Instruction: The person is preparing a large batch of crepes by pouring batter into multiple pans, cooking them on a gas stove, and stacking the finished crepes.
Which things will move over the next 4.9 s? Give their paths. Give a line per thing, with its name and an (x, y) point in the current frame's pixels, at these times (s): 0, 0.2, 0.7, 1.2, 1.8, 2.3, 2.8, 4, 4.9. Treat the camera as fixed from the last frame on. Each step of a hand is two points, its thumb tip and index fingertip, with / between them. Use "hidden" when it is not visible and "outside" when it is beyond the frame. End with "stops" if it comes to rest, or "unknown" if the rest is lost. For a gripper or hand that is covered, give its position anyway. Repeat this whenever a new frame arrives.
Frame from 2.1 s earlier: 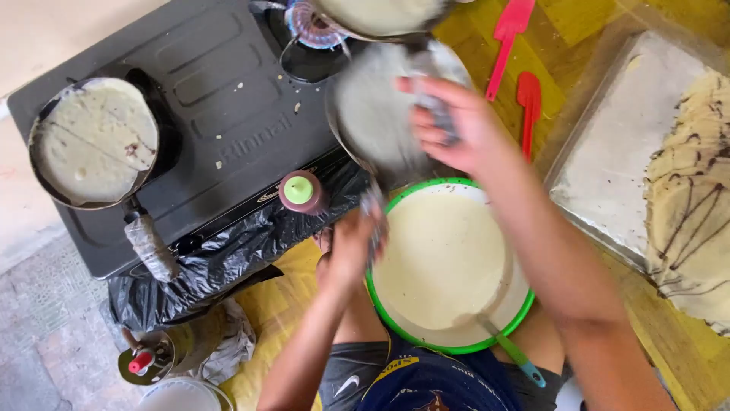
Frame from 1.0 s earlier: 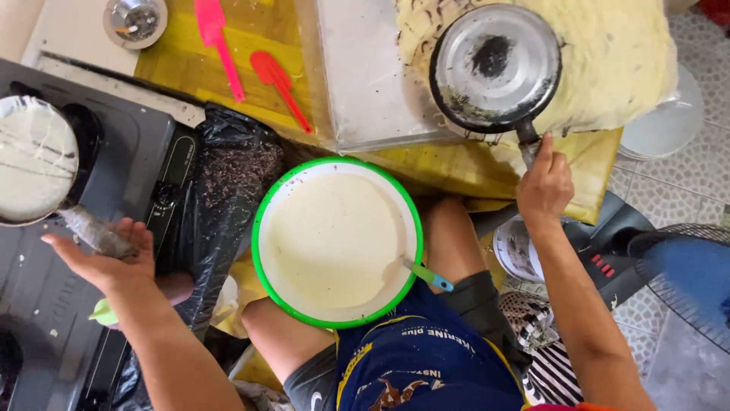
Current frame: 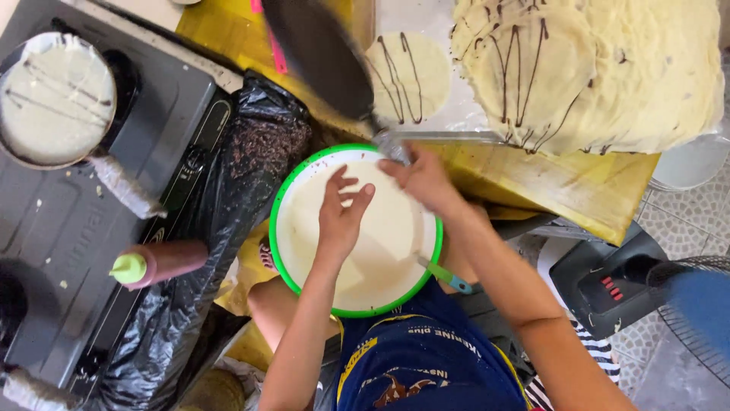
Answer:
small black frying pan with wrapped handle: (319, 55) (259, 48) outside outside outside (245, 65) (97, 370) (318, 242) (292, 238)
chocolate squeeze bottle with green cap: (163, 261) (163, 261) (163, 261) (163, 261) (163, 261) (163, 261) (159, 236) (377, 233) (165, 237)
ladle with green and blue handle: (433, 268) (433, 268) (433, 268) (433, 268) (433, 268) (433, 268) (433, 268) (433, 268) (429, 250)
thin crepe with chocolate stripes: (405, 78) (405, 78) (402, 88) (405, 80) (522, 77) stops
left hand: (372, 182)/(346, 168) (372, 171)/(363, 177) (370, 74)/(358, 59) (372, 75)/(373, 64) (507, 50)/(493, 22) (328, 213)/(321, 214) outside (330, 335)/(332, 341) (318, 334)/(303, 341)
right hand: (377, 169)/(388, 156) (373, 136)/(340, 187) (406, 62)/(412, 52) (413, 69)/(409, 62) (583, 44)/(581, 30) (504, 149)/(524, 116) (167, 265)/(169, 202) (368, 246)/(375, 182) (435, 244)/(437, 240)

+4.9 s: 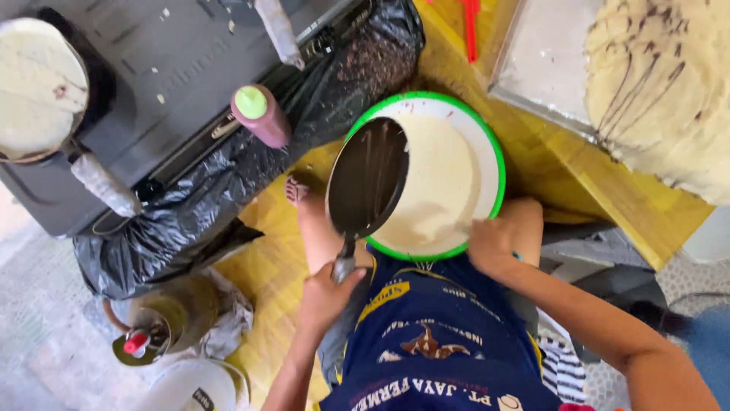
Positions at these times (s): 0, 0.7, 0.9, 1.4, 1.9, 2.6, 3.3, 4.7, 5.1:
small black frying pan with wrapped handle: (367, 177) (395, 159) (404, 157) (377, 143) (408, 125) (443, 170) (424, 162) (326, 117) outside
small black frying pan with wrapped handle: (29, 89) (29, 89) (29, 89) (29, 89) (29, 89) (29, 89) (29, 89) outside (199, 20)
ladle with green and blue handle: (479, 234) (516, 188) (492, 185) (473, 148) (470, 190) (510, 167) (483, 222) hidden (477, 258)
thin crepe with chocolate stripes and spot: (31, 87) (31, 87) (31, 87) (31, 87) (31, 87) (31, 87) (31, 87) outside (175, 27)
left hand: (366, 273)/(343, 279) (367, 226)/(344, 227) (378, 216)/(368, 227) (355, 205)/(361, 226) (407, 216)/(405, 226) (409, 247)/(395, 253) (362, 240)/(339, 237) (315, 257)/(320, 256) (73, 187)/(105, 195)
right hand: (477, 234)/(479, 232) (576, 213)/(563, 199) (547, 218)/(548, 201) (527, 186)/(515, 161) (539, 231)/(522, 208) (541, 225)/(550, 197) (519, 250)/(511, 239) outside (294, 167)/(256, 147)

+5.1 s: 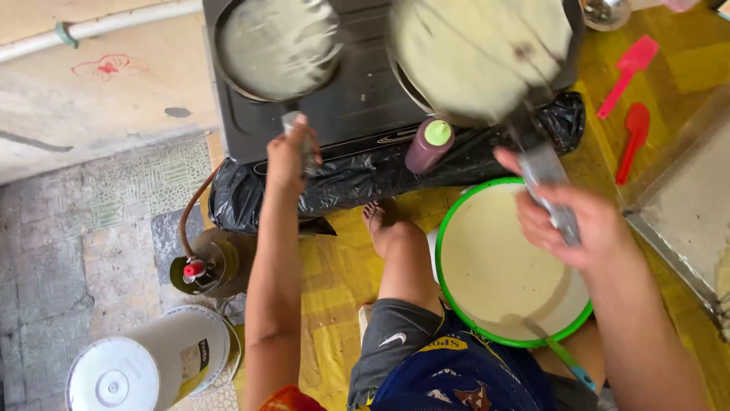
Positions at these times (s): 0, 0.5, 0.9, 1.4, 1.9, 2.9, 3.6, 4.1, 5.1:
small black frying pan with wrapped handle: (278, 43) (273, 60) (278, 61) (285, 62) stops
small black frying pan with wrapped handle: (481, 46) (648, 256) outside outside (666, 164) outside outside outside (653, 77)
thin crepe with chocolate stripes and spot: (481, 46) (662, 257) (708, 275) outside outside outside outside outside outside
left hand: (300, 119)/(311, 135) (275, 122)/(302, 126) (308, 229)/(340, 252) (400, 260)/(404, 276) (648, 325)/(633, 272) outside outside outside (599, 233)/(599, 230)
right hand: (546, 194)/(504, 162) (684, 394)/(641, 343) outside outside (667, 289)/(620, 289) outside outside outside outside

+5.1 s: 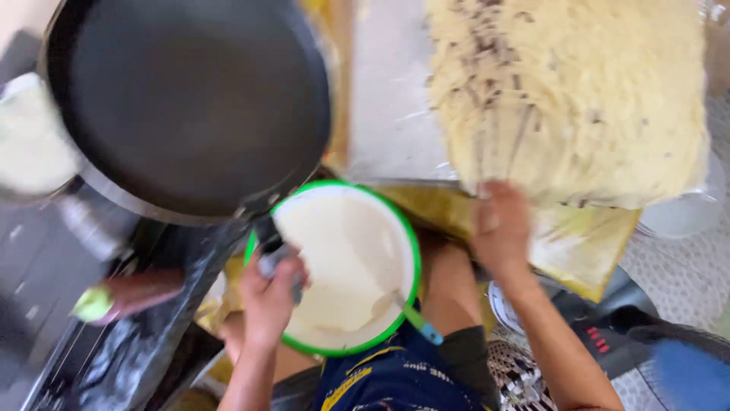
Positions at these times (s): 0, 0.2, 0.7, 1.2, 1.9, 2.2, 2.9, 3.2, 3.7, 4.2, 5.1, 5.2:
small black frying pan with wrapped handle: (192, 97) outside outside (341, 306) (245, 331) outside (204, 319) (272, 287) (290, 258) (250, 265) (325, 267) (327, 279)
chocolate squeeze bottle with green cap: (131, 293) (131, 293) (200, 266) (391, 264) (350, 298) (153, 296) (114, 322) stops
ladle with green and blue handle: (411, 313) (411, 313) (411, 313) (411, 313) (411, 313) (413, 308) (417, 297) (399, 285) (381, 307) (312, 309) (349, 296) (362, 283)
left hand: (294, 262)/(297, 255) outside/(180, 401) outside (350, 380)/(351, 377) outside outside outside (294, 366)/(282, 385) (288, 328)/(268, 340) (258, 329)/(269, 345) (320, 326)/(323, 339) (325, 338)/(322, 350)
right hand: (473, 213)/(472, 195) (305, 270)/(287, 248) (163, 318)/(176, 262) (395, 297)/(380, 245) (335, 321)/(340, 250) (160, 325)/(140, 279) (438, 289)/(442, 279) (447, 270)/(443, 269) (458, 307)/(451, 277) (411, 301)/(388, 281) (423, 312)/(413, 286) (427, 309)/(420, 280)

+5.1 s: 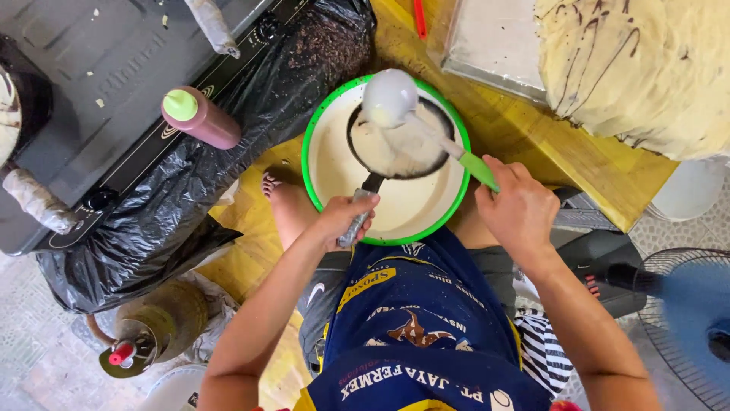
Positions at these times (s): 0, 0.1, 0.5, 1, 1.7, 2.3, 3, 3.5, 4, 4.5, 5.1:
small black frying pan with wrapped handle: hidden hidden outside outside outside outside outside outside outside outside (104, 185)
small black frying pan with wrapped handle: (400, 135) (400, 146) (390, 144) (386, 143) (380, 145) (357, 133) outside outside outside stops
ladle with green and blue handle: (439, 140) (444, 142) (468, 143) (455, 201) (452, 228) (457, 232) stops
left hand: (375, 196)/(368, 215) (376, 208)/(366, 223) (357, 221)/(345, 230) (317, 207)/(304, 212) (319, 217)/(317, 222) (324, 203)/(320, 210) (218, 7)/(240, 29) (196, 8)/(222, 31) (229, 137)/(279, 150) (385, 196)/(374, 190) (252, 272)/(242, 265)
right hand: (490, 184)/(488, 158) (487, 190)/(488, 162) (511, 194)/(514, 169) (479, 224)/(467, 218) (453, 232)/(452, 222) (357, 121)/(354, 104) outside (563, 48)/(551, 81) (617, 35)/outside outside (263, 147)/(276, 117)

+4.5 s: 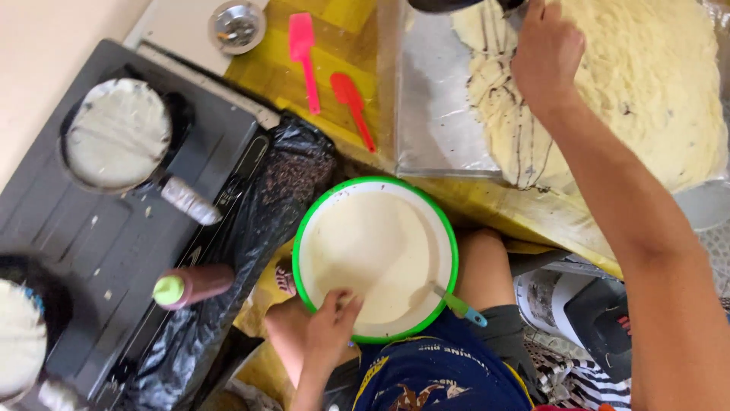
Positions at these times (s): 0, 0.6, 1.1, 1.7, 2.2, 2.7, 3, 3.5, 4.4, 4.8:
small black frying pan with wrapped handle: (451, 3) (101, 371) (235, 356) (330, 314) (252, 300) outside outside (225, 312) (344, 257) (308, 257)
chocolate squeeze bottle with green cap: (194, 284) (194, 284) (269, 307) (383, 295) (343, 302) (185, 275) (186, 268) stops
ladle with green and blue handle: (451, 300) (451, 300) (451, 300) (451, 300) (451, 300) (446, 291) (444, 285) (439, 276) (417, 269) (389, 251)
left hand: (358, 304)/(349, 295) outside/(239, 405) outside (352, 385)/(354, 401) (313, 383)/(316, 380) outside outside (281, 375)/(264, 392) (329, 316)/(327, 331) (305, 311)/(310, 326)
right hand: (540, 42)/outside (237, 286)/(244, 254) (267, 336)/(276, 272) (383, 317)/(378, 265) (331, 332)/(336, 262) (172, 308)/(178, 260) (271, 298)/(263, 257) (467, 278)/(469, 285) (480, 294)/(473, 280) (458, 278)/(438, 263)

